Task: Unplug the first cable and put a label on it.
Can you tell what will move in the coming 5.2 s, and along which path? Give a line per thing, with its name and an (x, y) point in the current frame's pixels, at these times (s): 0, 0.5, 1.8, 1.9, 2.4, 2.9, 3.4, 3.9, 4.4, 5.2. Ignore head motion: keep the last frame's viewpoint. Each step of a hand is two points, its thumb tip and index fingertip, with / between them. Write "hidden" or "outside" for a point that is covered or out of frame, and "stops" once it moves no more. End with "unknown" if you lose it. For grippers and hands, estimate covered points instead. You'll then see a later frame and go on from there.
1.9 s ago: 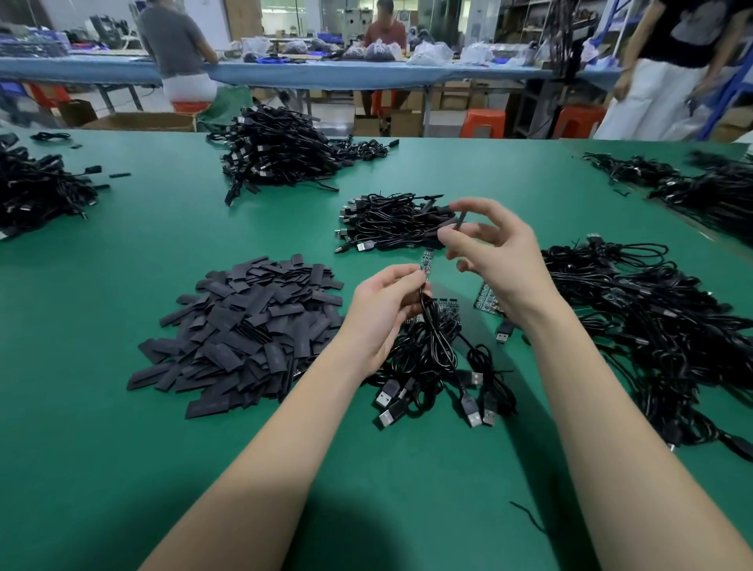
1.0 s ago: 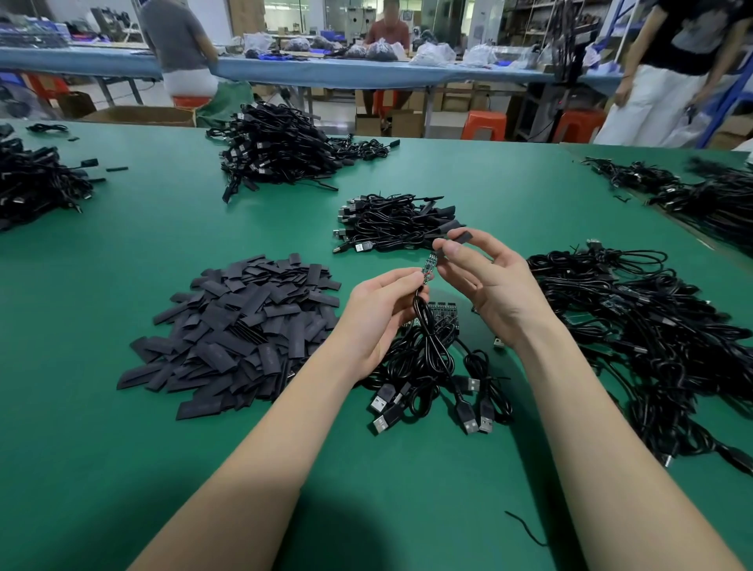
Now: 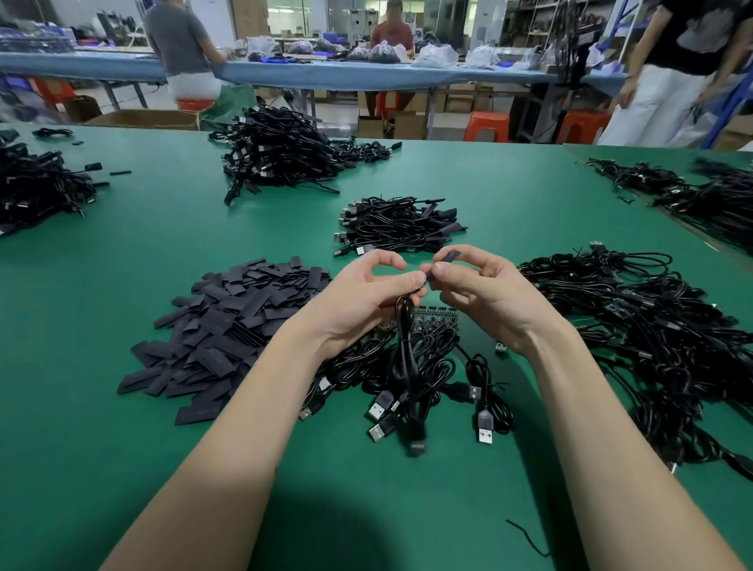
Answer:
coiled black USB cable: (406, 351) (383, 333) (384, 331) (385, 330) (386, 332) (386, 332) (388, 331) (390, 332) (375, 361) (370, 364)
dark label sleeve: (446, 260) (450, 254) (431, 258) (431, 258) (434, 257) (435, 256) (432, 260) (432, 265) (430, 255) (434, 251)
left hand: (420, 279)/(409, 268) (421, 278)/(420, 270) (421, 275)/(416, 272) (421, 276)/(414, 272) (422, 283)/(416, 273) (425, 280)/(417, 272) (426, 283)/(418, 273) (429, 281)/(427, 270) (426, 267)/(421, 264) (431, 260)/(435, 259)
right hand: (435, 268)/(437, 258) (443, 254)/(441, 250) (432, 250)/(432, 237) (431, 251)/(432, 235) (434, 258)/(425, 254) (429, 264)/(421, 258) (431, 253)/(428, 235) (437, 254)/(430, 239) (433, 248)/(435, 230) (433, 246)/(441, 230)

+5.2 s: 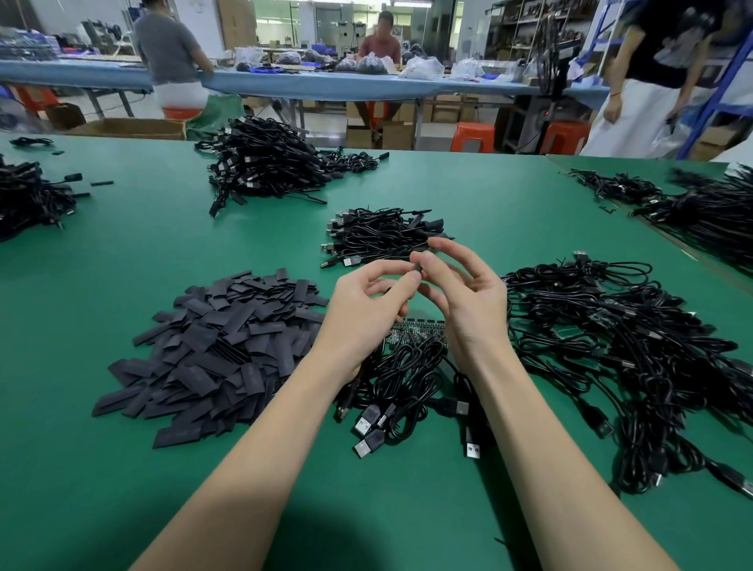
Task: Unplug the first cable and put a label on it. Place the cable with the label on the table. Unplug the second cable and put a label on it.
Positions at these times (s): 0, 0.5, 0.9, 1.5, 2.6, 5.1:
coiled black USB cable: (356, 379) (367, 366) (382, 343) (403, 227) hidden hidden
left hand: (417, 273)/(421, 272) (416, 292)/(412, 284) (414, 291)/(413, 284) (407, 225)/(411, 221) (405, 310)/(402, 312) (396, 305)/(399, 290)
right hand: (419, 260)/(426, 243) (435, 258)/(442, 245) (435, 257)/(443, 245) (443, 274)/(444, 267) (407, 283)/(400, 287) (334, 266)/(334, 264)

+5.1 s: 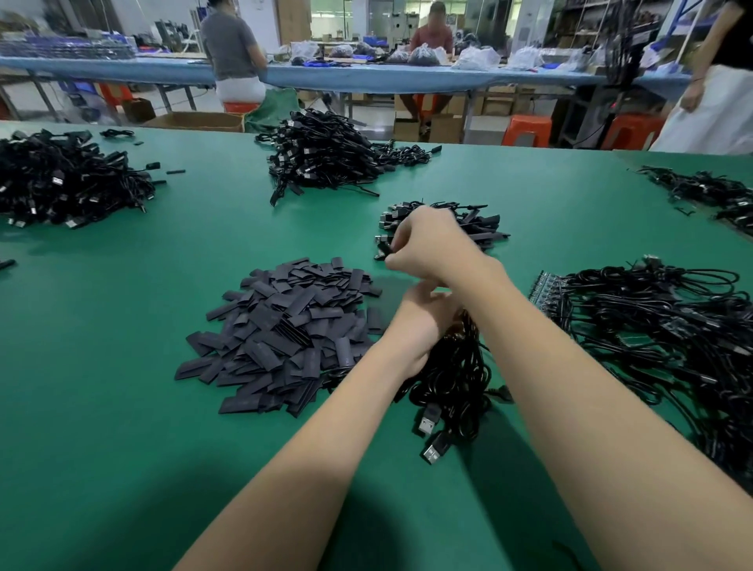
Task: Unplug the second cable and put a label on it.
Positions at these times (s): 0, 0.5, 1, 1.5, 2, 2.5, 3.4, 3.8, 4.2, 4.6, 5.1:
coiled black USB cable: (453, 347) (462, 344) (460, 345) (450, 350) (454, 356) (463, 353) (461, 346) (466, 345) (465, 321) (460, 330) (462, 331)
dark label sleeve: hidden (497, 260) (499, 250) (506, 266) (499, 280) (518, 272) (502, 276) (507, 274) (515, 257) (514, 262) (512, 267)
left hand: (452, 299)/(457, 285) (462, 285)/(462, 281) (472, 286)/(476, 286) (467, 299)/(474, 297) (474, 303)/(477, 299) (484, 304)/(476, 292) (485, 300)/(475, 292) (486, 301)/(477, 290) (483, 268)/(487, 266) (482, 281)/(480, 275) (487, 283)/(484, 275)
right hand: (393, 257)/(393, 256) (476, 268)/(497, 265) (487, 253)/(488, 247) (496, 274)/(487, 263) (487, 293)/(484, 279) (507, 270)/(502, 270) (494, 276)/(486, 276) (502, 270)/(492, 274) (511, 252)/(508, 250) (507, 261)/(498, 257) (499, 268)/(491, 264)

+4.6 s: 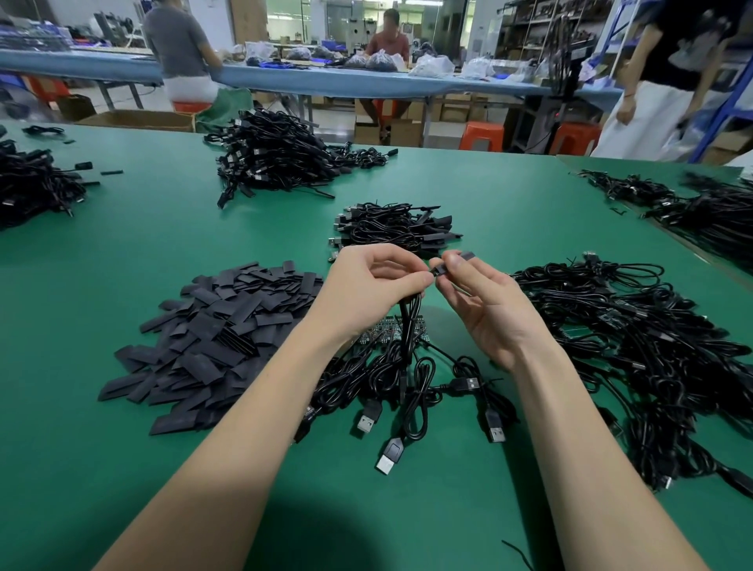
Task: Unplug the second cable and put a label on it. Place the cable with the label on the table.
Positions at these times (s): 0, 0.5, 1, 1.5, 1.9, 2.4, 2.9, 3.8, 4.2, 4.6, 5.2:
coiled black USB cable: (408, 330) (410, 331) (411, 326) (412, 329) (416, 329) (416, 329) (417, 329) (416, 320) (442, 292) (447, 268) (380, 222)
dark label sleeve: (458, 260) (456, 265) (445, 259) (444, 263) (449, 262) (454, 254) (455, 253) (447, 247) (487, 254) (502, 248) hidden
left hand: (428, 280)/(426, 273) (433, 281)/(429, 274) (430, 277)/(429, 273) (433, 281)/(430, 276) (442, 283)/(435, 277) (442, 281)/(434, 275) (442, 281)/(434, 275) (434, 273)/(428, 273) (440, 269)/(439, 278) (442, 269)/(446, 261) (373, 226)/(376, 214)
right hand: (451, 259)/(443, 255) (443, 266)/(437, 262) (443, 254)/(448, 232) (451, 253)/(449, 235) (455, 251)/(452, 238) (450, 259)/(447, 233) (453, 254)/(451, 230) (411, 315)/(403, 316) (441, 269)/(429, 273) (457, 256)/(441, 271) (432, 282)/(426, 286)

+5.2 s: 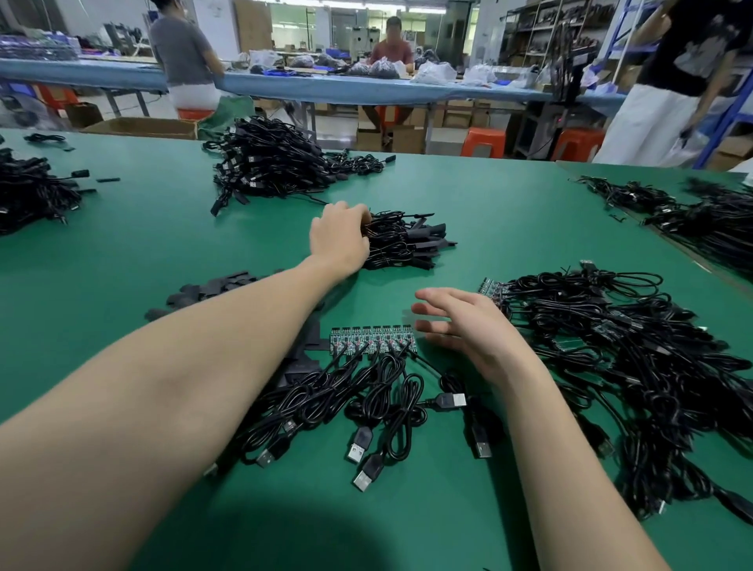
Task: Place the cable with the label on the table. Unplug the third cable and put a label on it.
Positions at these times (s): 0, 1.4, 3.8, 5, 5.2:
coiled black USB cable: (376, 391) (375, 404) (398, 348) (387, 350) (386, 353)
dark label sleeve: hidden hidden (369, 244) (437, 266) (447, 264)
left hand: (364, 234)/(367, 221) (408, 322)/(408, 321) (405, 297)/(406, 284) (403, 284)/(411, 278) (405, 289)/(412, 284)
right hand: (420, 292)/(415, 296) (417, 322)/(405, 317) (382, 235)/(374, 241) (429, 274)/(429, 258) (443, 266)/(440, 254)

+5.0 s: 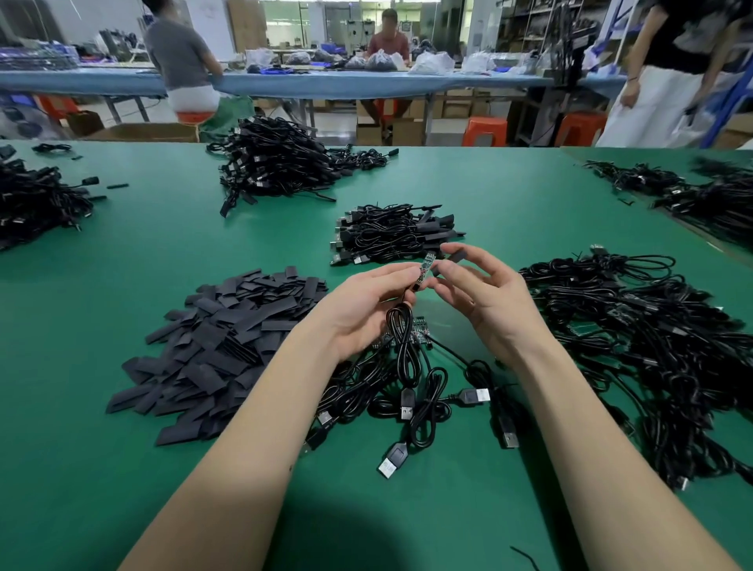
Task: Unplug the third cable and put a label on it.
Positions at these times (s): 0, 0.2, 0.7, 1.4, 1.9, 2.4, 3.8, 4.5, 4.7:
coiled black USB cable: (404, 341) (403, 344) (397, 349) (389, 351) (403, 345) (406, 346) (407, 341) (390, 261) (391, 226)
dark label sleeve: (451, 257) (461, 254) (458, 258) (439, 274) (455, 267) (453, 269) (434, 267) (435, 226) (431, 205)
left hand: (417, 276)/(424, 271) (419, 281)/(426, 275) (419, 288)/(427, 285) (417, 286)/(407, 281) (427, 292)/(426, 281) (434, 292)/(430, 284) (426, 287)/(420, 278) (423, 228)/(429, 228) (411, 191)/(417, 196)
right hand: (444, 265)/(442, 249) (457, 257)/(453, 245) (450, 264)/(449, 251) (431, 283)/(424, 271) (449, 271)/(442, 266) (446, 273)/(438, 268) (434, 263)/(436, 247) (456, 262)/(445, 275) (444, 273)/(435, 284)

